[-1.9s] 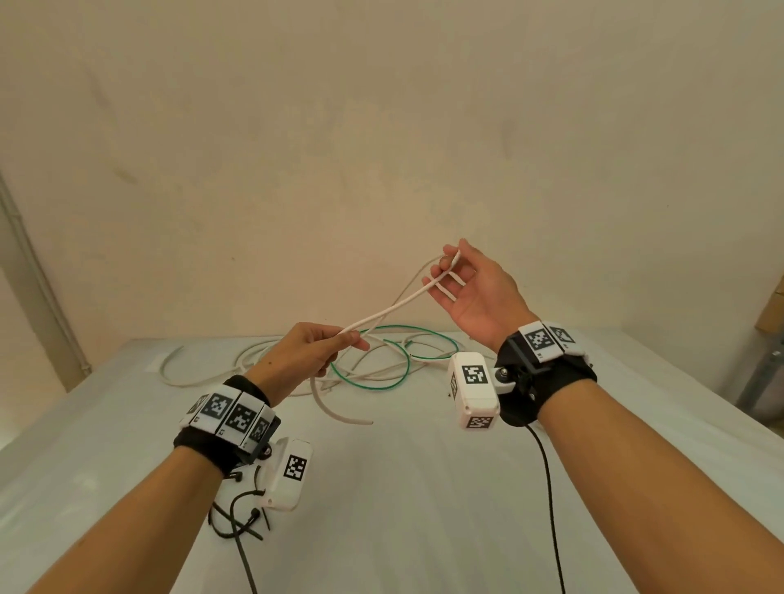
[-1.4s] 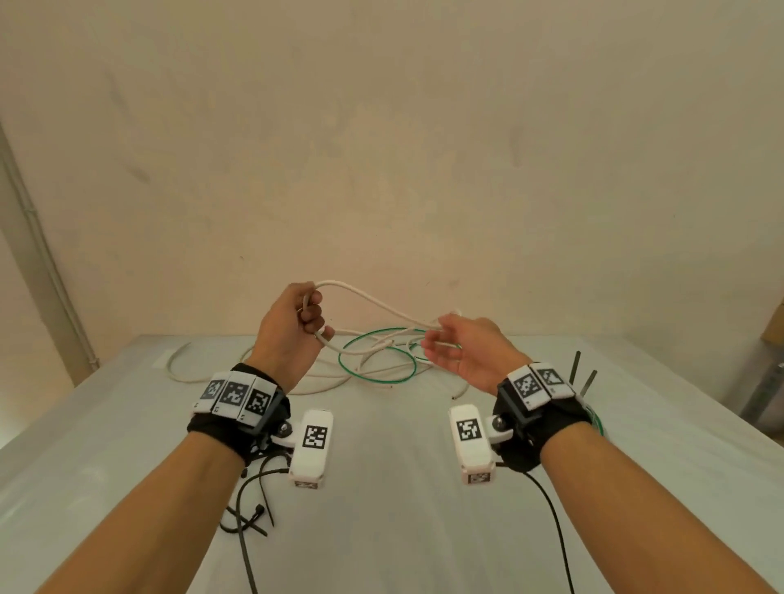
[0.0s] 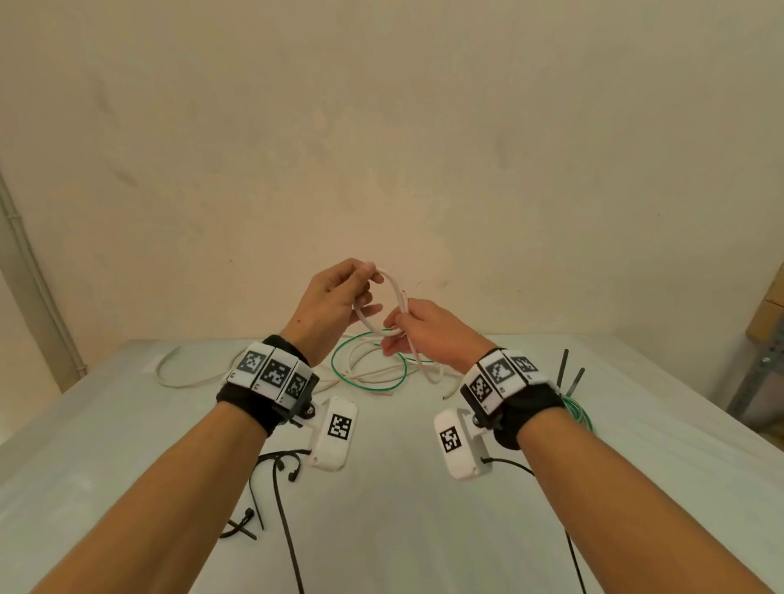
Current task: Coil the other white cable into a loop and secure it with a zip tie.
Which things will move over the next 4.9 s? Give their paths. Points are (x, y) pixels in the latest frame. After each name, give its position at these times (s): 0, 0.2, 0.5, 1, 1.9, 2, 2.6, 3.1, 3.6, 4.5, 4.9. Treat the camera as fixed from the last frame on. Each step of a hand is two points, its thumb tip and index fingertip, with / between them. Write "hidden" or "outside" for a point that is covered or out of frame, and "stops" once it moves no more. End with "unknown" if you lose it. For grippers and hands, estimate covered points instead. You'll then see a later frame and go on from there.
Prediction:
white cable: (382, 304) (377, 291) (368, 288) (381, 292) (393, 285) (396, 285) (378, 283) (378, 309) (388, 329) (385, 315) (383, 335)
left hand: (372, 267)/(381, 284) (362, 253)/(378, 267) (360, 273)/(392, 284) (381, 287)/(392, 296) (357, 266)/(375, 276) (371, 269)/(383, 272) (343, 245)/(347, 267) (358, 272)/(356, 286) (378, 313)/(372, 329) (405, 287)/(411, 317) (363, 303)/(369, 304)
right hand: (399, 316)/(387, 326) (396, 314)/(386, 323) (390, 299)/(391, 312) (394, 291)/(376, 320) (410, 302)/(398, 314) (411, 303)/(401, 314) (381, 326)/(383, 356) (416, 317)/(407, 319) (405, 297)/(403, 293) (402, 277)/(396, 282) (393, 298)/(374, 305)

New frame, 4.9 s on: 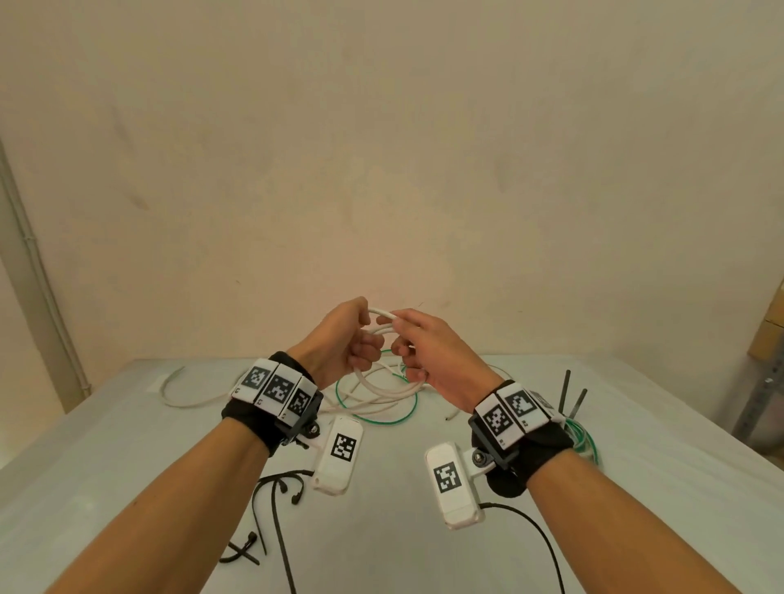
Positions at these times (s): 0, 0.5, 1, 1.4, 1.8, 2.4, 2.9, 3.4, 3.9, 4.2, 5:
white cable: (386, 355) (396, 351) (411, 318) (390, 310) (380, 312) (370, 304) (389, 335) (395, 343) (401, 347) (394, 361) (354, 372)
left hand: (367, 324)/(373, 325) (393, 330)/(378, 292) (384, 293)/(395, 313) (376, 265)/(361, 297) (371, 273)/(388, 276) (349, 271)/(360, 270) (378, 296)/(389, 305) (392, 315)/(383, 311) (371, 317)/(376, 321) (375, 302)/(396, 340) (303, 353)/(314, 381)
right hand: (396, 319)/(377, 326) (399, 320)/(406, 338) (431, 289)/(425, 305) (414, 290)/(408, 317) (405, 299)/(403, 326) (393, 309)/(359, 378) (437, 290)/(419, 295) (413, 294)/(395, 322) (399, 325)/(397, 335) (392, 338)/(393, 357) (353, 326)/(362, 347)

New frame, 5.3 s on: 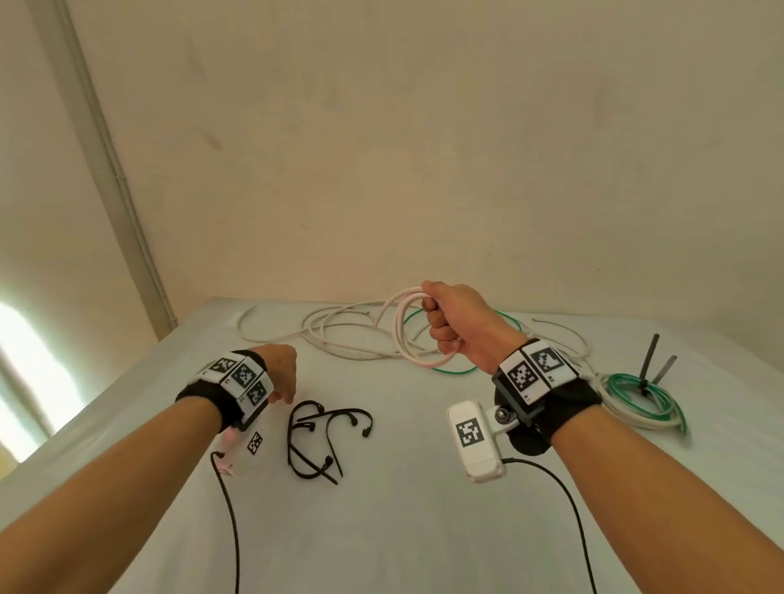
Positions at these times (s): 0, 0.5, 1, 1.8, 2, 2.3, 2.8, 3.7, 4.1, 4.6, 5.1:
white cable: (424, 328) (420, 331) (439, 327) (457, 321) (462, 319) (454, 312) (459, 313) (460, 318) (460, 317) (470, 323) (472, 312)
white zip tie: hidden (310, 344) (418, 289) (449, 272) (456, 266) (444, 261) (458, 262) (462, 267) (456, 264) (462, 267) (465, 270)
left hand: (293, 397)/(287, 392) (325, 333)/(323, 331) (405, 268)/(405, 262) (451, 279)/(438, 277) (456, 272)/(445, 272) (445, 240)/(452, 254) (446, 266)/(460, 258) (447, 265)/(464, 260) (455, 255)/(467, 252) (464, 267)/(465, 250) (467, 261)/(468, 255)
right hand: (428, 286)/(434, 303) (427, 290)/(429, 309) (445, 283)/(442, 306) (483, 265)/(459, 297) (478, 274)/(464, 288) (474, 262)/(448, 275) (474, 259)/(451, 270) (471, 265)/(450, 276) (468, 263)/(452, 282) (466, 267)/(454, 280) (473, 254)/(461, 275)

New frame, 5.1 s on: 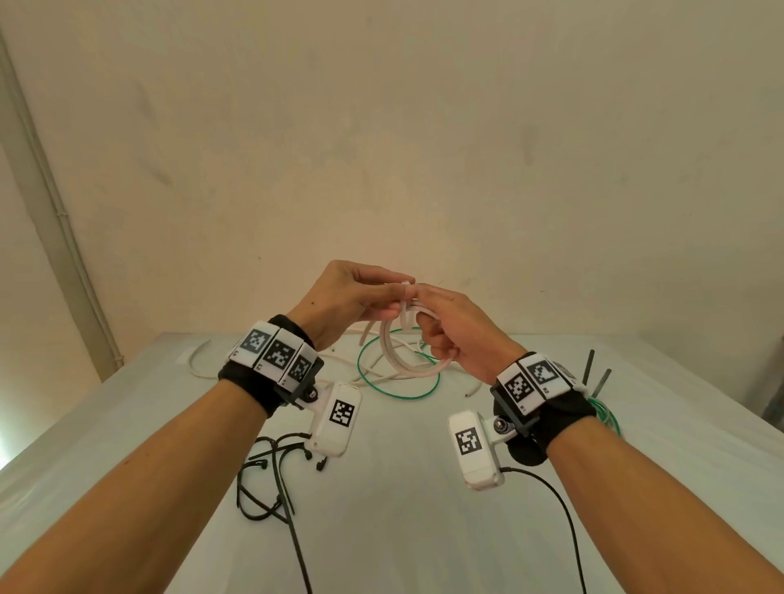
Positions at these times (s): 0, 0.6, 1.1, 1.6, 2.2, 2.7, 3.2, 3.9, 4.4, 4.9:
white cable: (414, 339) (418, 329) (415, 331) (417, 331) (422, 336) (412, 344) (410, 327) (413, 348) (413, 348) (426, 351)
white zip tie: (405, 300) (400, 288) (403, 281) (404, 287) (410, 293) (388, 276) (401, 260) (426, 267) (403, 284) hidden
left hand: (407, 291)/(409, 285) (397, 272)/(395, 271) (403, 267)/(404, 271) (407, 277)/(406, 281) (408, 284)/(406, 285) (381, 252)/(377, 253) (405, 274)/(422, 292) (424, 297)/(435, 314) (402, 295)/(414, 321) (409, 310)/(420, 341)
right hand: (412, 285)/(401, 305) (407, 287)/(406, 294) (412, 284)/(404, 294) (410, 285)/(409, 292) (416, 285)/(404, 296) (396, 302)/(391, 308) (419, 272)/(408, 282) (428, 278)/(420, 287) (419, 321)/(416, 335) (424, 327)/(413, 347)

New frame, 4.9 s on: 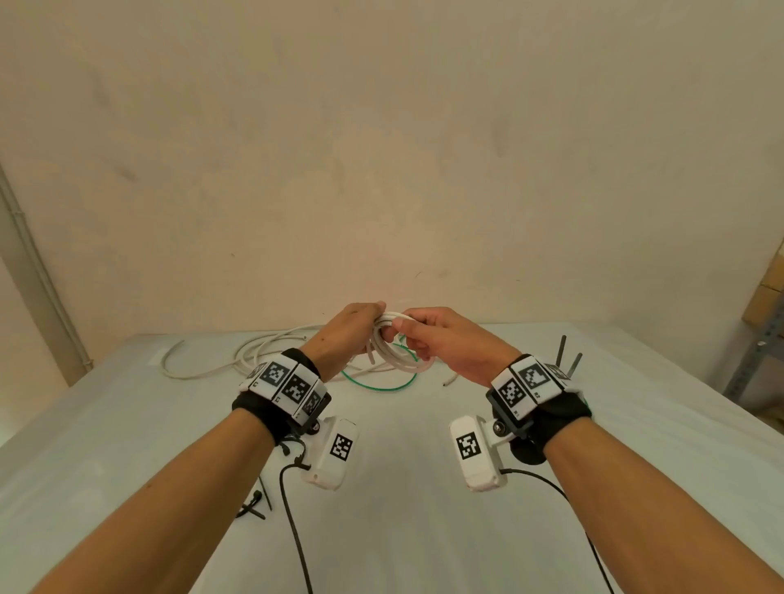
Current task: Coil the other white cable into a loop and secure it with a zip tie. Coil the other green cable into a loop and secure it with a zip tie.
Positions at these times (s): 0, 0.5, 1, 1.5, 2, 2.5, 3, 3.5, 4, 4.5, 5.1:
white cable: (399, 342) (414, 349) (436, 359) (447, 360) (465, 373) (541, 377) (530, 384) (552, 383) stops
green cable: (380, 366) (380, 366) (380, 366) (380, 366) (380, 366) (380, 366) (380, 366) (401, 342) (394, 327) (409, 319) (362, 287)
left hand: (382, 301)/(393, 333) (387, 325)/(393, 329) (413, 323)/(428, 321) (421, 319)/(435, 325) (437, 319)/(451, 335) (463, 360)/(462, 364) (398, 354)/(405, 366) (370, 341)/(377, 352) (362, 314)/(375, 305) (380, 309)/(390, 297) (361, 260)/(365, 289)
right hand: (397, 318)/(387, 339) (406, 333)/(408, 338) (438, 345)/(436, 351) (443, 337)/(442, 334) (455, 345)/(458, 359) (546, 372)/(560, 383) (541, 369)/(573, 356) (405, 395)/(404, 385) (388, 345)/(387, 349) (413, 313)/(410, 300) (386, 279)/(379, 278)

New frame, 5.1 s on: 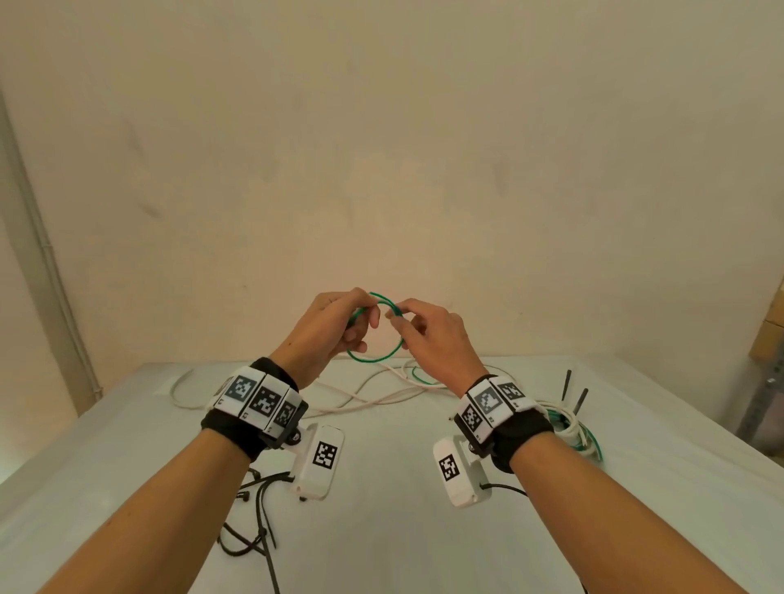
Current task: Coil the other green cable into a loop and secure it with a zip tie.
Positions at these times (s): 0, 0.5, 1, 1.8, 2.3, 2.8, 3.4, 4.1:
green cable: (375, 328) (362, 337) (358, 346) (379, 340) (389, 335) (373, 315) (368, 313) (370, 323)
left hand: (371, 298)/(375, 325) (362, 288)/(378, 295) (367, 300)/(367, 324) (375, 314)/(398, 324) (369, 323)/(401, 334) (360, 287)/(349, 300) (359, 276)/(333, 295) (364, 258)/(384, 261)
right hand: (394, 315)/(388, 313) (386, 307)/(378, 305) (384, 305)/(376, 326) (399, 298)/(396, 316) (392, 292)/(387, 311) (404, 287)/(391, 312) (398, 321)/(398, 337) (375, 353)/(378, 346)

